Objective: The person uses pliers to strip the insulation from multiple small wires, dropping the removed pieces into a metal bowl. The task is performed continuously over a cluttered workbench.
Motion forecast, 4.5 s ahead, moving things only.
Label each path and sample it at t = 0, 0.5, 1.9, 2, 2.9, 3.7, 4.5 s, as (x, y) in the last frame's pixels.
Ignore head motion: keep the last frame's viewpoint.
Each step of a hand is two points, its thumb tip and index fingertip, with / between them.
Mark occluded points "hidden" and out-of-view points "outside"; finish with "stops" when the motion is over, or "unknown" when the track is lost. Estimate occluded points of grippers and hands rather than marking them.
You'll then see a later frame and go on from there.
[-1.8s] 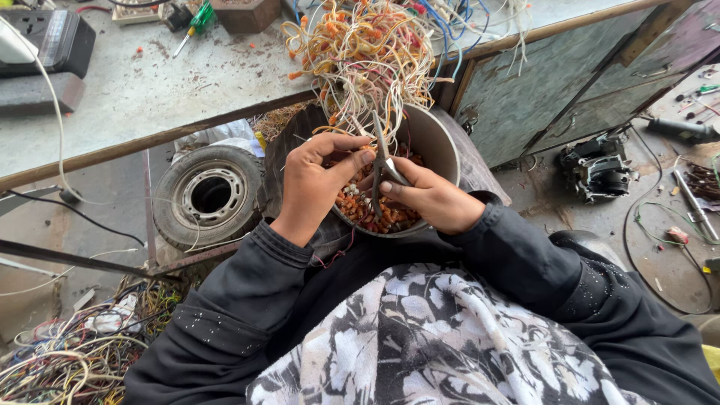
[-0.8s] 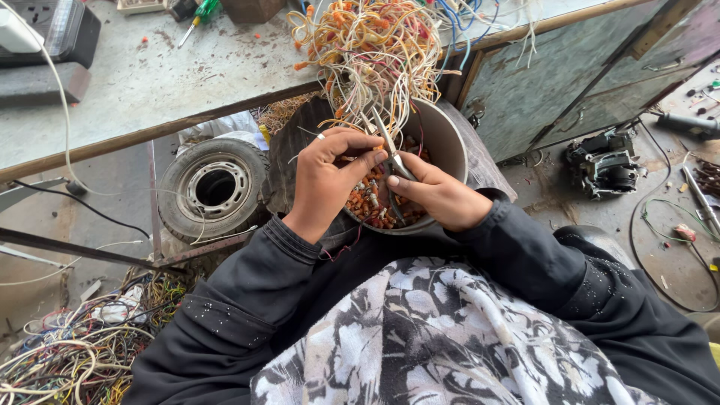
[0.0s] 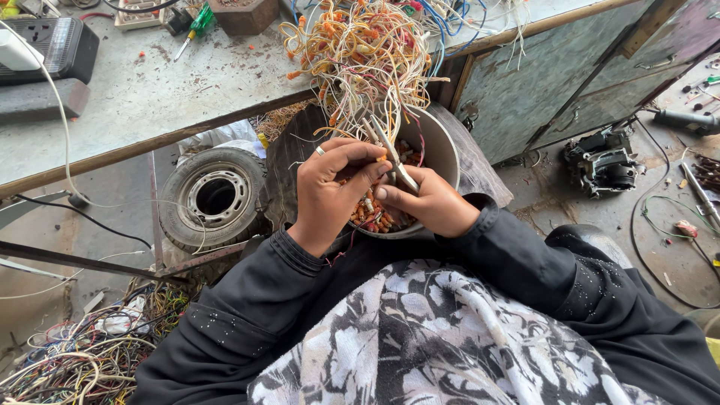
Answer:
metal long-nose pliers: (395, 162) (391, 154) (400, 156) (398, 156) (395, 149) (389, 153) (380, 154)
tangle of white wires with orange ends: (362, 62) (364, 63) (366, 63) (364, 63) (372, 52) (376, 51) (363, 61)
left hand: (384, 165)/(380, 152) (366, 152)/(362, 139) (320, 85)/(325, 71) (321, 89)/(339, 81) (344, 80)/(346, 69) (366, 86)/(359, 78) (341, 112)/(340, 97)
right hand: (380, 193)/(382, 199) (391, 175)/(384, 174) (392, 180)/(396, 143) (391, 179)/(394, 143) (390, 179)/(392, 144) (388, 182)/(394, 169) (392, 184)/(389, 166)

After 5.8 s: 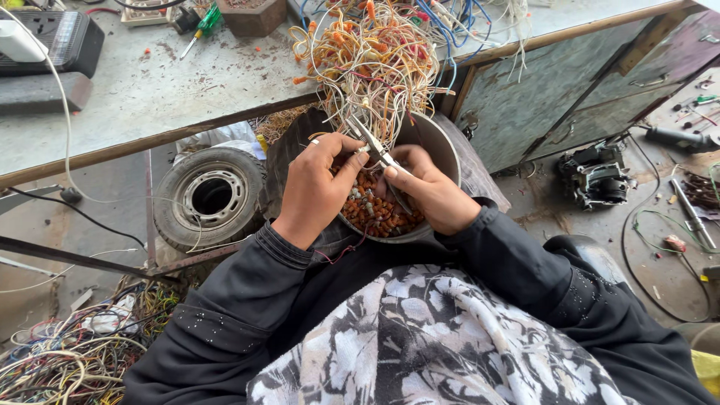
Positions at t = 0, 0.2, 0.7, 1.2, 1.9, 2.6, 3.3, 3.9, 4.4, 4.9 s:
metal long-nose pliers: (381, 155) (383, 153) (390, 158) (382, 152) (392, 156) (420, 144) (416, 147) (392, 161) (384, 169) (378, 172)
left hand: (363, 154)/(358, 148) (367, 157)/(359, 149) (371, 157)/(363, 150) (371, 160)/(370, 148) (361, 145)/(351, 144) (363, 162)/(368, 150) (385, 124)/(373, 120) (390, 112)/(376, 106) (373, 160)/(363, 152) (371, 159)/(364, 150)
right hand: (394, 169)/(384, 161) (391, 165)/(379, 182) (389, 173)/(389, 184) (386, 168)/(379, 191) (378, 188)/(384, 192) (408, 168)/(397, 159) (411, 166)/(393, 152) (393, 181)/(381, 167) (386, 193)/(378, 173) (384, 194)/(379, 168)

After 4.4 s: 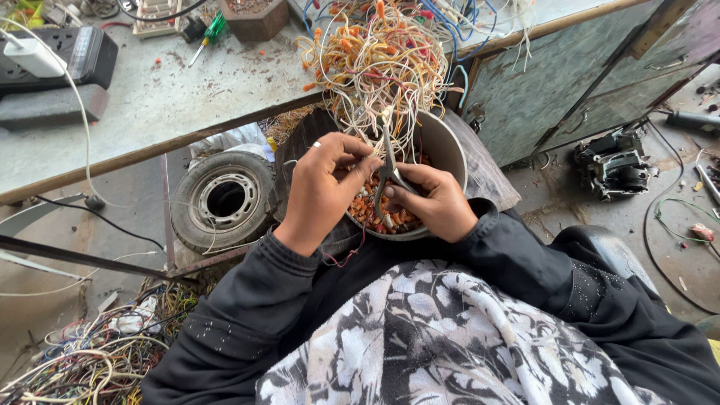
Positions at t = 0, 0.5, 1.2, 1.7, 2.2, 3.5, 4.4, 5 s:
metal long-nose pliers: (389, 168) (383, 170) (388, 164) (385, 163) (389, 160) (400, 164) (426, 147) (422, 151)
left hand: (377, 159)/(366, 152) (375, 158)/(368, 149) (374, 157)/(370, 132) (359, 144)/(364, 133) (375, 156)/(366, 146) (383, 171)/(374, 164) (376, 142)/(379, 135) (388, 111)/(382, 97)
right hand: (392, 191)/(383, 171) (390, 192)/(384, 167) (394, 188)/(389, 158) (391, 193)/(396, 177) (403, 174)/(383, 172) (394, 191)/(390, 185) (417, 165)/(399, 161) (414, 171)/(399, 150)

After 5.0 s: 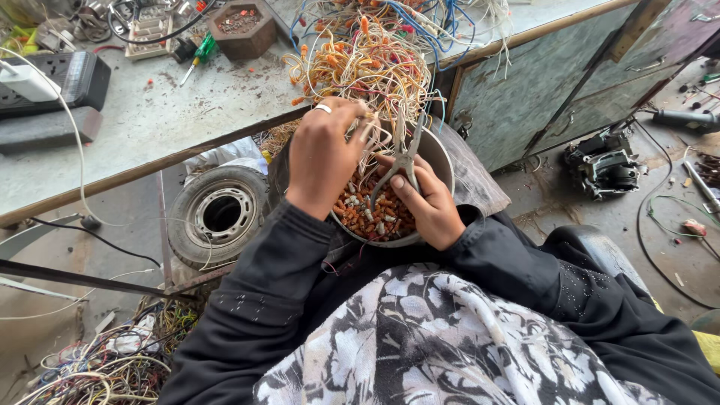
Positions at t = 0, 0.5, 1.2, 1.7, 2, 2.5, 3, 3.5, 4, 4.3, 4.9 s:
metal long-nose pliers: (404, 161) (391, 169) (412, 163) (381, 175) (411, 155) (425, 184) (453, 199) (392, 203) (390, 187) (380, 176) (377, 178)
tangle of white wires with orange ends: (362, 81) (361, 81) (357, 86) (358, 87) (360, 86) (357, 90) (355, 91) (352, 92) stops
left hand: (368, 125)/(362, 112) (354, 115)/(348, 108) (369, 134)/(377, 113) (344, 133)/(340, 122) (360, 166)/(365, 151) (341, 165)/(353, 148) (343, 163)/(351, 146) (345, 163)/(341, 153) (366, 184)/(362, 174) (363, 177)/(360, 167) (361, 177)/(358, 166)
right hand: (397, 181)/(382, 161) (387, 188)/(367, 166) (401, 183)/(380, 155) (379, 196)/(361, 175) (403, 174)/(386, 151) (431, 204)/(431, 193) (465, 224)/(462, 222) (403, 223)/(387, 221) (398, 209)/(383, 207) (384, 201)/(368, 196) (375, 202)/(362, 196)

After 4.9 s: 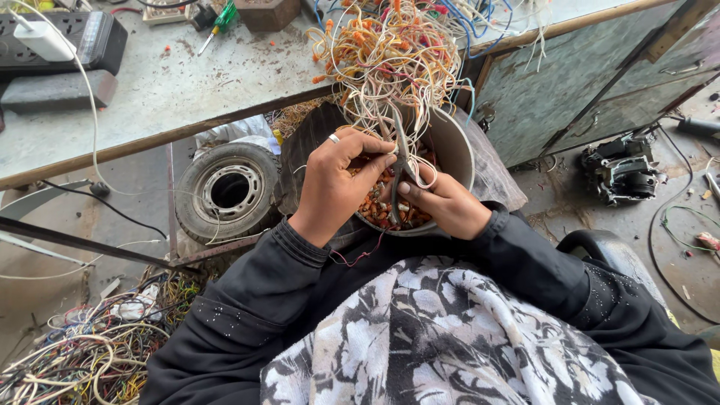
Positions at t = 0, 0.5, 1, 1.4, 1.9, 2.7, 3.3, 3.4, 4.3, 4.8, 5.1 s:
metal long-nose pliers: (403, 161) (412, 161) (418, 165) (411, 163) (414, 162) (407, 162) (409, 170) (410, 170) (412, 169) (421, 173) (423, 174)
left hand: (390, 158)/(388, 146) (395, 164)/(396, 153) (405, 171)/(407, 152) (398, 165)/(399, 149) (401, 167)/(403, 152) (397, 163)/(396, 148) (399, 168)/(389, 160) (400, 168)/(391, 159) (402, 171)/(395, 161) (409, 180)/(406, 168) (416, 187)/(415, 173)
right hand: (400, 186)/(385, 178) (399, 190)/(399, 193) (400, 194)/(398, 186) (405, 186)/(387, 177) (409, 180)/(394, 180) (407, 181)/(398, 176) (410, 185)/(394, 162) (407, 188)/(395, 169) (405, 184)/(394, 169) (404, 188)/(400, 185) (409, 199)/(406, 190)

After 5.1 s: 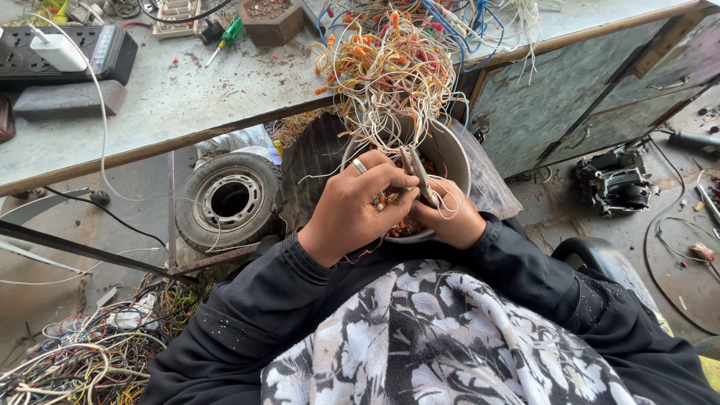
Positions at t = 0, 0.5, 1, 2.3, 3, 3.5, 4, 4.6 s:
metal long-nose pliers: (421, 182) (412, 175) (411, 174) (427, 157) (406, 162) (416, 172) (422, 171) (424, 176)
left hand: (413, 194)/(412, 180) (401, 177)/(397, 168) (401, 175)/(397, 166) (374, 154)/(373, 148) (371, 146)/(345, 94) (366, 145)/(370, 133) (373, 139)/(374, 133) (372, 141)/(374, 135)
right hand: (407, 207)/(404, 198) (406, 203)/(396, 179) (409, 189)/(397, 194) (423, 178)/(431, 156) (417, 183)/(430, 141) (438, 206)/(454, 107) (437, 200)/(442, 166) (442, 198)/(443, 193)

